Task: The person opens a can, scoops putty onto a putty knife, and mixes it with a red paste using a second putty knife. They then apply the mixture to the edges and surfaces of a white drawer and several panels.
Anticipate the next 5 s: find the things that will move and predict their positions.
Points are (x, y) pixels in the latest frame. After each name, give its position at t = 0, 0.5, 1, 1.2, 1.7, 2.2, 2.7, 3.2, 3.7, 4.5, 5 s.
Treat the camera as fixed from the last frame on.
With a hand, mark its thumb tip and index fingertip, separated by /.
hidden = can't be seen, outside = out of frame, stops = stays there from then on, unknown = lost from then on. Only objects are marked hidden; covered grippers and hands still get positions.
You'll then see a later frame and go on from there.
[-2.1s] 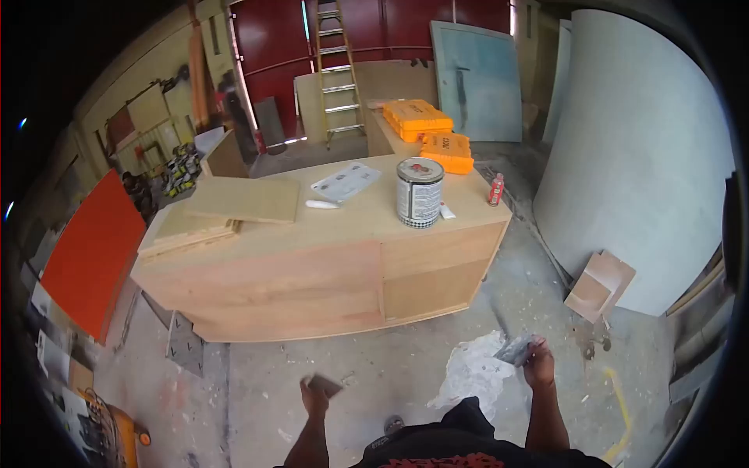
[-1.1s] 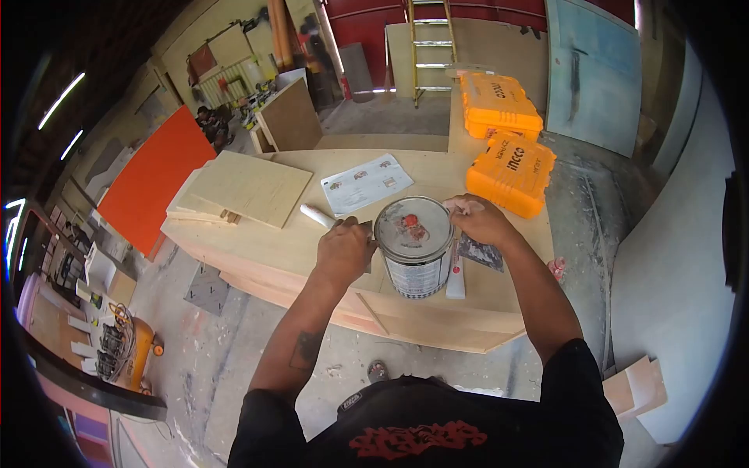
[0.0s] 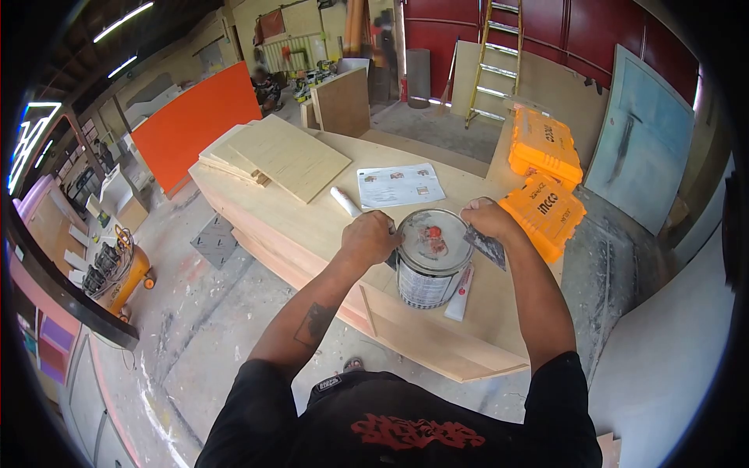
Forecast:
round metal can lid with red paste: (434, 240) (435, 240) (436, 218) (421, 193) (317, 192) (332, 237) stops
wide metal putty knife: (392, 254) (394, 253) (383, 195) (361, 164) (276, 177) (299, 207) (281, 213) (313, 206) (341, 210) (328, 205) (339, 213)
smaller putty-smeared putty knife: (485, 245) (483, 242) (497, 221) (501, 206) (517, 183) (472, 197) (482, 342) (519, 346) (495, 247) hidden hidden
left hand: (398, 237)/(387, 240) (399, 230)/(388, 237) (392, 204)/(383, 200) (367, 176)/(359, 173) (284, 179)/(279, 183) (300, 211)/(298, 212) (270, 211)/(271, 201) (303, 200)/(309, 199) (330, 202)/(335, 201) (313, 193)/(323, 195) (324, 199)/(335, 199)
right hand: (462, 214)/(468, 217) (461, 217)/(467, 220) (470, 189)/(471, 196) (472, 166)/(468, 169) (514, 180)/(511, 185) (472, 196)/(473, 200) (506, 312)/(496, 311) (540, 326)/(532, 323) (502, 248)/(505, 237) (429, 267)/(430, 262) (421, 279)/(424, 280)

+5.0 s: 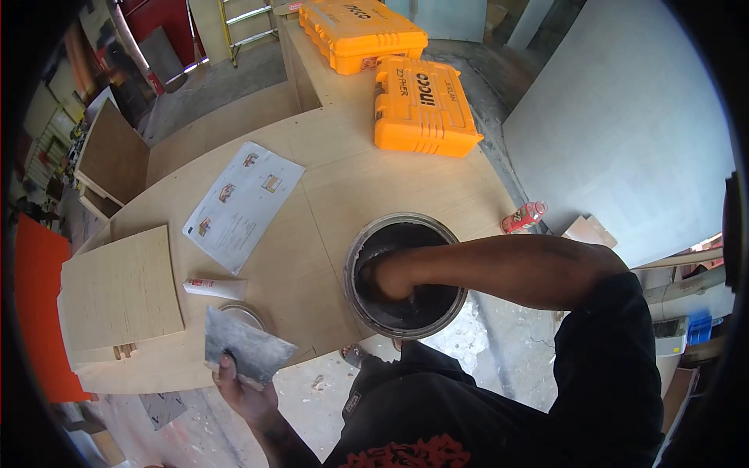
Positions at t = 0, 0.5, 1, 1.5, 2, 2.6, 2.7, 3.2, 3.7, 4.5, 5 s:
wide metal putty knife: (246, 346) (263, 333) (294, 305) (341, 295) (261, 326) (219, 385) (207, 407) (194, 418) (173, 447) (237, 405) (232, 407)
smaller putty-smeared putty knife: hidden (393, 274) (468, 252) (527, 287) (305, 316) (230, 329) (245, 335) (213, 429) (240, 388) (231, 342) (230, 344)
left hand: (218, 361)/(217, 332) (237, 345)/(235, 322) (273, 310)/(275, 292) (314, 292)/(335, 277) (226, 335)/(237, 287) (187, 403)/(190, 360) (181, 426)/(177, 385) (177, 435)/(176, 402) outside/(154, 440) (227, 420)/(231, 401) (221, 418)/(230, 403)
right hand: (389, 297)/(385, 290) (413, 283)/(406, 266) (500, 256)/(482, 198) (570, 288)/(553, 251) (398, 328)/(309, 340) (289, 333)/(233, 349) (283, 337)/(238, 338) (236, 450)/(179, 407) (255, 407)/(232, 375) (247, 347)/(229, 343) (245, 349)/(231, 342)

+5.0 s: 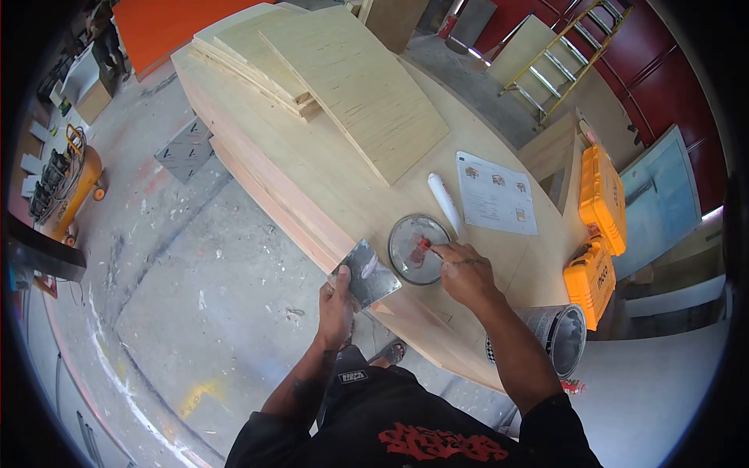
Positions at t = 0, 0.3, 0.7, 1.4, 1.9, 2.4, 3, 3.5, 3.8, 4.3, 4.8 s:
wide metal putty knife: (366, 275) (377, 279) (384, 284) (403, 281) (377, 263) (425, 268) (406, 289) (379, 368) (374, 443) outside outside
smaller putty-smeared putty knife: (438, 249) (437, 251) (441, 252) (448, 293) (484, 279) (462, 285) (477, 296) (443, 373) (470, 430) outside outside
left hand: (343, 266)/(363, 270) (355, 272)/(371, 281) (366, 276)/(381, 283) (367, 268)/(396, 257) (345, 257)/(371, 250) (409, 272)/(413, 288) (368, 276)/(393, 280) (331, 366)/(365, 347) (328, 457)/(359, 442) outside outside
right hand: (448, 266)/(437, 248) (444, 265)/(434, 249) (450, 261)/(441, 246) (452, 298)/(441, 279) (486, 286)/(486, 262) (472, 288)/(466, 277) (473, 315)/(482, 293) (435, 383)/(429, 358) (479, 425)/(470, 430) outside outside

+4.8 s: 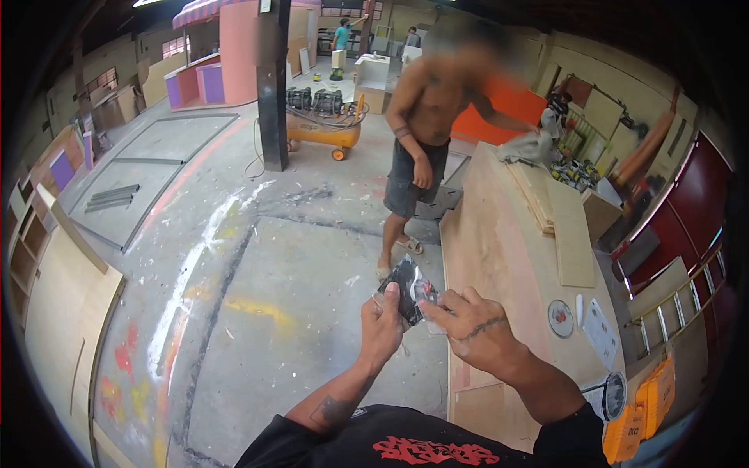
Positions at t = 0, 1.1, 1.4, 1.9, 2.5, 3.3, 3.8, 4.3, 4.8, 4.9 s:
wide metal putty knife: (406, 291) (215, 275) (197, 276) (186, 250) (188, 172) (157, 147) (131, 150) (127, 151) (158, 140) (160, 140)
smaller putty-smeared putty knife: (435, 307) (219, 264) (204, 272) (196, 241) (198, 151) (164, 128) (142, 138) (147, 147) (169, 117) (171, 112)
left hand: (391, 285)/(408, 304) (202, 276)/(222, 272) (185, 275)/(204, 270) (174, 248)/(191, 245) (177, 172)/(191, 177) (145, 152)/(154, 145) (122, 154)/(130, 148) (122, 153)/(129, 152) (152, 140)/(159, 144) (153, 140)/(161, 141)
right hand: (454, 321)/(430, 302) (235, 264)/(210, 254) (231, 279)/(204, 279) (213, 234)/(193, 238) (211, 151)/(194, 149) (166, 135)/(161, 125) (149, 140)/(135, 136) (148, 141)/(149, 141) (171, 114)/(172, 113) (172, 116)/(172, 110)

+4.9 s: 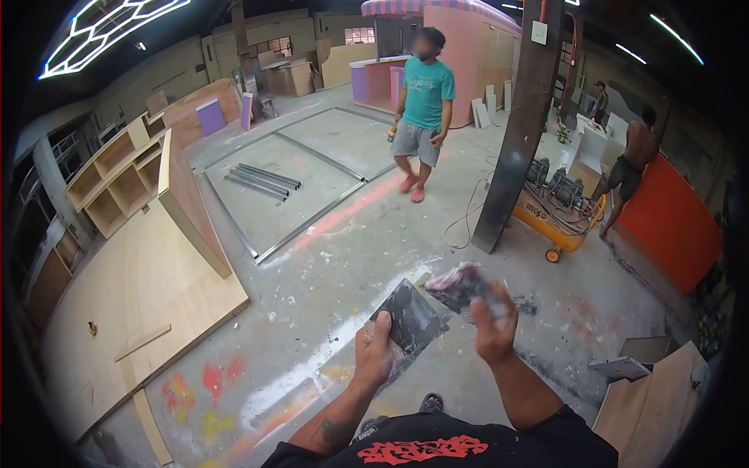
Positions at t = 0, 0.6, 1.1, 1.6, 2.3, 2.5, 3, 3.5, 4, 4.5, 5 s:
wide metal putty knife: (406, 319) (418, 300) (432, 298) (418, 312) (401, 300) (399, 300) (380, 297) (374, 304) (363, 310) (367, 310) (371, 314)
smaller putty-smeared putty knife: (466, 292) (460, 307) (473, 312) (447, 319) (433, 313) (425, 307) (399, 300) (394, 305) (384, 310) stops
left hand: (385, 313)/(405, 316) (388, 290)/(410, 295) (425, 305)/(436, 302) (393, 306)/(415, 300) (390, 299)/(409, 296) (387, 302)/(404, 297) (367, 305)/(383, 299) (359, 311)/(377, 305) (349, 312)/(366, 305) (349, 310)/(368, 308) (356, 312)/(376, 315)
right hand: (468, 306)/(472, 287) (464, 325)/(461, 300) (477, 313)/(471, 297) (445, 327)/(439, 307) (457, 328)/(426, 305) (447, 326)/(418, 301) (427, 324)/(397, 301) (425, 319)/(389, 294) (414, 319)/(377, 301) (412, 310)/(382, 305) (410, 306)/(384, 300)

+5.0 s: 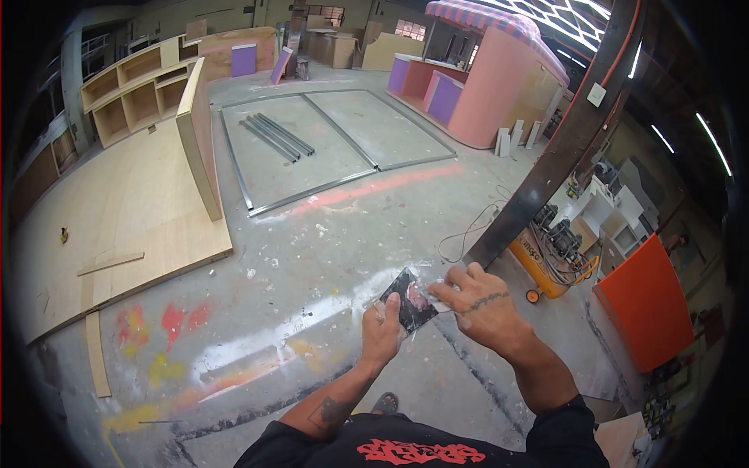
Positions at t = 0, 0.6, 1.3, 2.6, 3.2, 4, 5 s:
wide metal putty knife: (407, 301) (413, 303) (413, 299) (449, 286) (524, 282) (474, 214) (441, 118)
smaller putty-smeared putty knife: (438, 301) (439, 298) (464, 313) (503, 307) (533, 305) (494, 216) hidden
left hand: (395, 296)/(409, 303) (401, 297)/(412, 303) (382, 288)/(402, 281) (425, 274)/(442, 278) (524, 281)/(518, 290) (463, 205)/(471, 208) (434, 109)/(437, 113)
right hand: (459, 302)/(436, 290) (466, 305)/(447, 297) (460, 325)/(457, 293) (505, 319)/(507, 302) (539, 308)/(536, 297) (489, 227)/(496, 209) (463, 286)/(464, 283)

